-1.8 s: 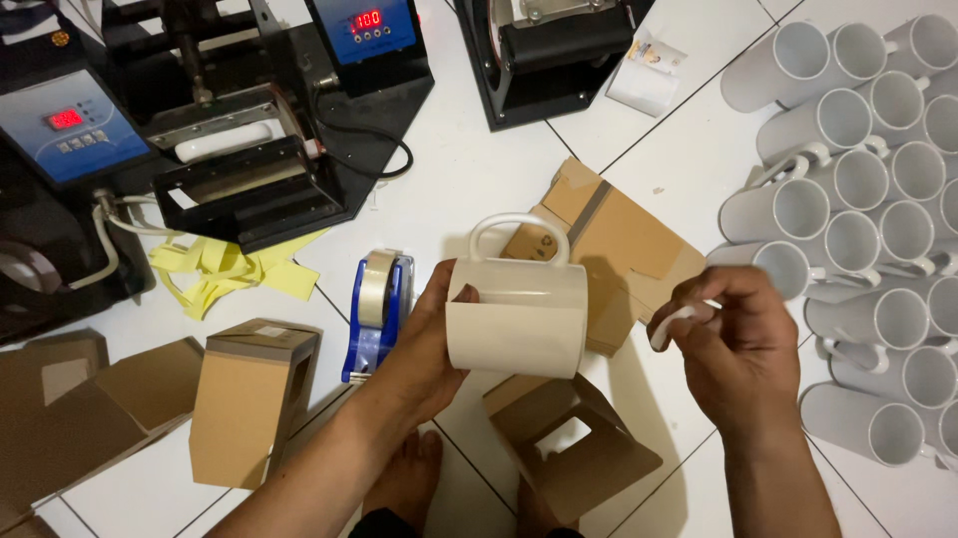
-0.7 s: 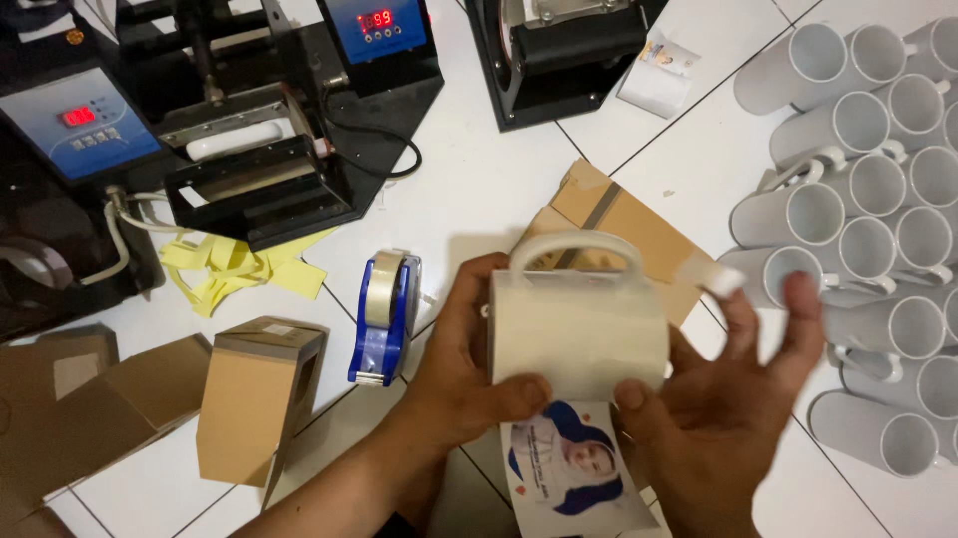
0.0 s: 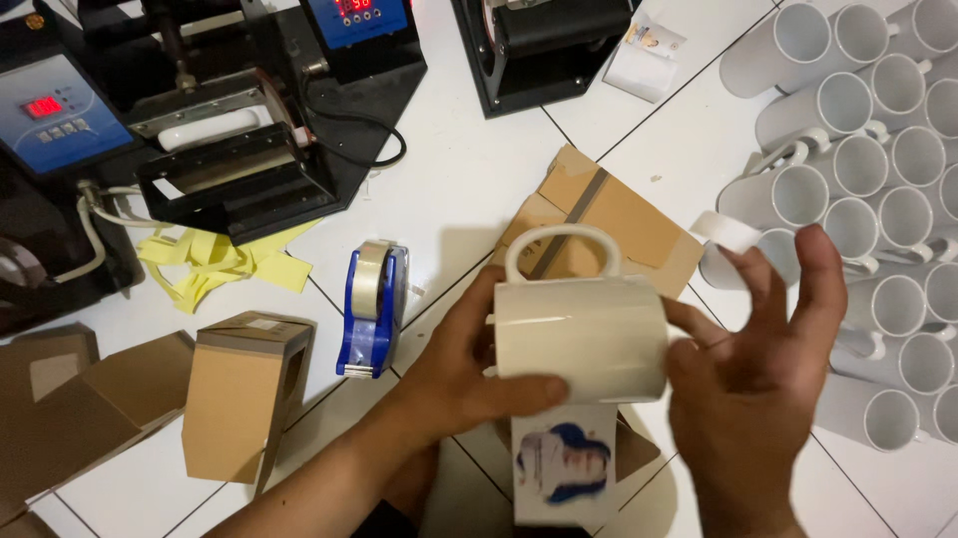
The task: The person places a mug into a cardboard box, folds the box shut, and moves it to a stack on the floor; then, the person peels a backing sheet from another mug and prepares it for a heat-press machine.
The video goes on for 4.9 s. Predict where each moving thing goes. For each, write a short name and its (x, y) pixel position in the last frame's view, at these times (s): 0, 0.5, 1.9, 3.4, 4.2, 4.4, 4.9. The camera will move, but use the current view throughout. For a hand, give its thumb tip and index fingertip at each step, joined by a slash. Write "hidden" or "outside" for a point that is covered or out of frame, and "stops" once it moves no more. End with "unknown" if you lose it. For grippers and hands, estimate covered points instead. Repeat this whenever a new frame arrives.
white ceramic mug: (579, 338) (525, 280) (571, 309) (573, 358) (572, 375) (570, 368) (595, 371)
printed transfer paper: (564, 456) (563, 425) (574, 319) (580, 386) (576, 411) (567, 404) (597, 401)
small strip of tape: (724, 232) (765, 299) (708, 291) (753, 469) hidden hidden hidden
left hand: (559, 397)/(543, 294) (494, 300)/(499, 251) (560, 382)/(527, 291) (546, 451)/(534, 301) (561, 468)/(550, 331) (553, 459)/(546, 329) (570, 460)/(567, 331)
right hand: (683, 362)/(814, 241) (731, 398)/(834, 262) (615, 367)/(774, 266) (802, 457)/(807, 465) (611, 397)/(650, 335) (597, 392)/(664, 320) (656, 389)/(639, 264)

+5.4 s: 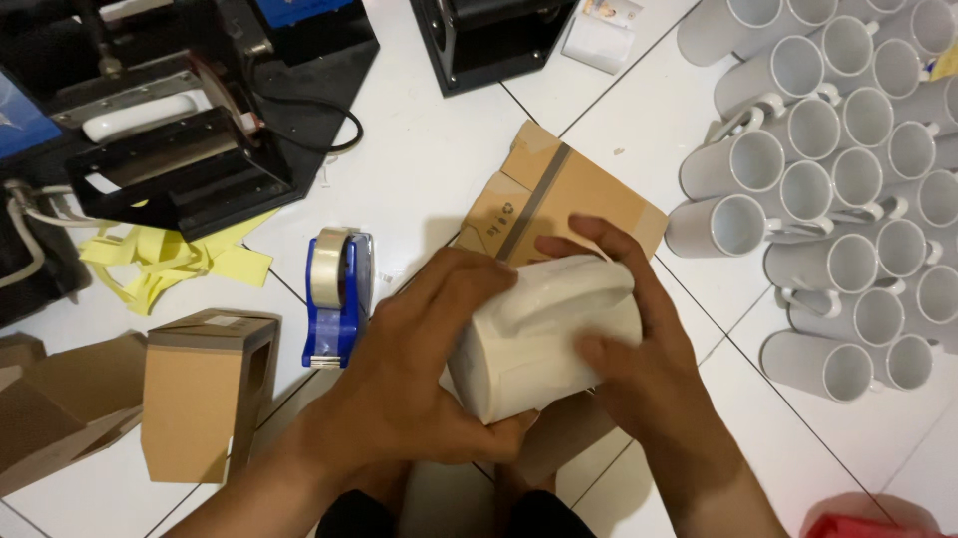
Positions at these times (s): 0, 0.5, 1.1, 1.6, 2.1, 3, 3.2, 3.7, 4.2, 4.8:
white ceramic mug: (545, 341) (550, 343) (605, 360) (603, 348) (573, 317) (566, 304) (561, 293) (546, 304) (562, 313) (705, 321)
printed transfer paper: (545, 372) (554, 369) (624, 320) (628, 314) (587, 291) (567, 326) (565, 264) (546, 273) (541, 314) (680, 320)
left hand: (529, 425)/(517, 292) (525, 426)/(519, 294) (575, 481)/(583, 323) (572, 424)/(589, 330) (553, 361)/(568, 291) (529, 323)/(541, 296) (522, 336)/(525, 309) (483, 325)/(497, 325) (479, 310)/(492, 300) (523, 316)/(523, 263)
right hand: (580, 353)/(577, 240) (567, 399)/(579, 243) (586, 471)/(659, 337) (573, 452)/(648, 318) (559, 373)/(595, 279) (547, 357)/(578, 266) (542, 348)/(581, 258) (530, 378)/(603, 274) (547, 388)/(580, 271) (676, 355)/(741, 302)

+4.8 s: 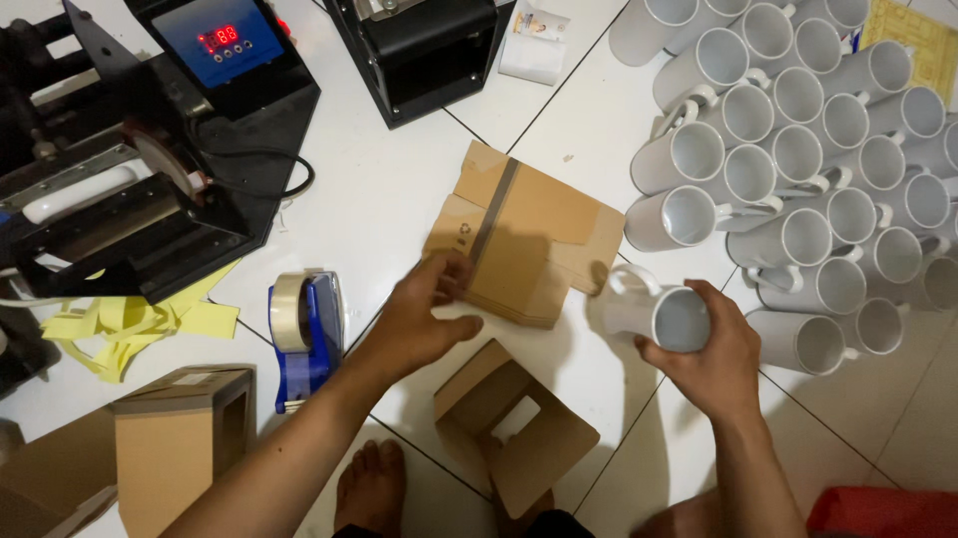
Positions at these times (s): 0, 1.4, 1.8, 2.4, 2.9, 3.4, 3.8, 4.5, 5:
white ceramic mug: (659, 315) (687, 313) (673, 307) (676, 325) stops
printed transfer paper: (635, 317) (662, 315) (651, 311) (654, 326) stops
open cardboard mug box with window: (513, 424) (513, 424) (513, 424) (485, 427) (423, 384) (420, 399) (432, 390) (426, 409) (426, 394)
left hand: (477, 336)/(473, 283) (475, 386)/(470, 353) (467, 391)/(462, 364) (464, 434)/(450, 377) (415, 410)/(393, 334) (381, 406)/(388, 350) (383, 402)/(382, 367) (411, 399)/(377, 349) (406, 405)/(386, 352)
right hand: (638, 351)/(694, 290) (685, 319)/(737, 308) (661, 312)/(691, 319) (519, 390)/(506, 333) (504, 347)/(476, 317) (500, 359)/(480, 323) (512, 347)/(512, 365) (488, 366)/(488, 395) (493, 377)/(496, 402)

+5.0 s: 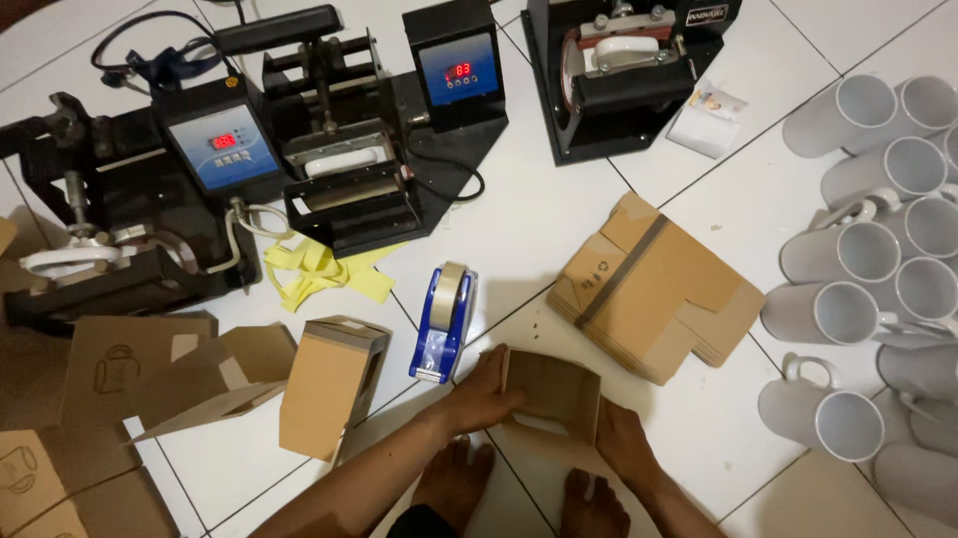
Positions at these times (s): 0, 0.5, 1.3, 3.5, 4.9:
open cardboard mug box with window: (551, 399) (557, 388) (548, 383) (550, 379) (548, 368)
left hand: (525, 405)/(511, 355) (511, 400)/(488, 350) (494, 402)/(478, 337) (494, 403)/(476, 351) (504, 370)/(518, 358)
right hand: (597, 413)/(593, 438) (645, 383)/(610, 396) (606, 406)/(600, 415) (618, 395)/(610, 387) (591, 399)/(600, 347)

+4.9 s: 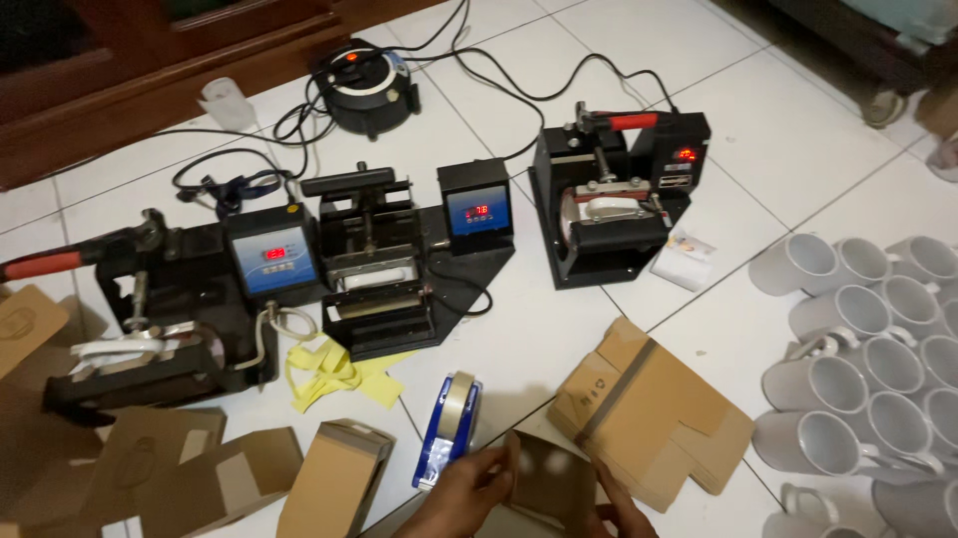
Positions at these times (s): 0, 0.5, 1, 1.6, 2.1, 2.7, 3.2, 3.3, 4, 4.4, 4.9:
open cardboard mug box with window: (551, 484) (554, 490) (563, 507) (549, 508) (544, 509) (549, 509) (543, 501) (544, 499) (540, 507) (544, 512) (545, 518)
left hand: (510, 483)/(523, 471) (550, 494)/(528, 443) (520, 474)/(529, 459) (510, 513)/(520, 474) (516, 485)/(505, 466) (532, 526)/(517, 480) (519, 507)/(514, 476) (520, 504)/(515, 473) (498, 493)/(502, 460) (512, 529)/(515, 475) outside/(525, 481)
right hand: (594, 522)/(601, 466) (553, 534)/(596, 464) (596, 514)/(608, 476) (592, 522)/(582, 484) outside/(581, 486) outside/(580, 486) (566, 527)/(583, 482) (564, 526)/(584, 484) outside/(586, 487) outside/(583, 490) (583, 535)/(582, 490)

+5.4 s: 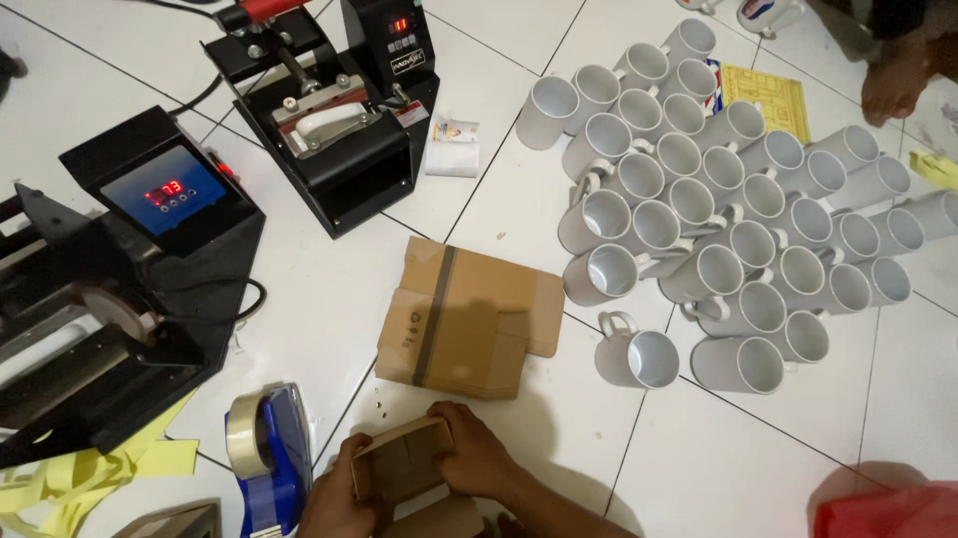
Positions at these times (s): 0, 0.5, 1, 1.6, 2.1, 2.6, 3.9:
white ceramic mug: (704, 273) (704, 273) (704, 273) (704, 273) (704, 273) (702, 271) (731, 274)
left hand: (381, 512)/(374, 447) (382, 505)/(375, 448) (377, 513)/(375, 448) (378, 519)/(374, 454) (379, 508)/(376, 455) (385, 505)/(376, 449) (395, 499)/(380, 449)
right hand: (444, 469)/(430, 425) (439, 471)/(431, 424) (453, 472)/(431, 426) (421, 488)/(440, 429) (504, 453)/(499, 441) (709, 303)/(723, 285) (722, 318)/(720, 308)

